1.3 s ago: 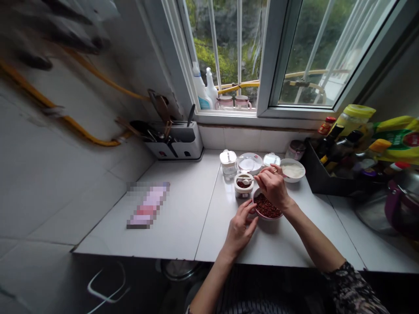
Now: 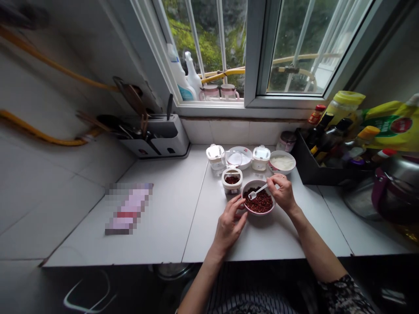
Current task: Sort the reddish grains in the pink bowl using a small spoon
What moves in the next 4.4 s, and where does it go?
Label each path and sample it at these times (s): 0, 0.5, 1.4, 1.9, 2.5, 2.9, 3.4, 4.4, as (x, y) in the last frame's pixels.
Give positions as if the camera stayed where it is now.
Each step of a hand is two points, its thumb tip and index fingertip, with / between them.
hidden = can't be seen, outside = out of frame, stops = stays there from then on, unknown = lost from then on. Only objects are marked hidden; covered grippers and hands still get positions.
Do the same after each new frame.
small white plastic spoon: (258, 191) (260, 186) (261, 173) (263, 186) (262, 186) (263, 186) (264, 188) (256, 194)
right hand: (267, 178)/(269, 189) (271, 172)/(273, 185) (275, 168)/(272, 177) (276, 176)/(278, 189) (274, 176)/(276, 189) (276, 176)/(278, 186) (273, 177)/(275, 186) (262, 181)/(266, 191)

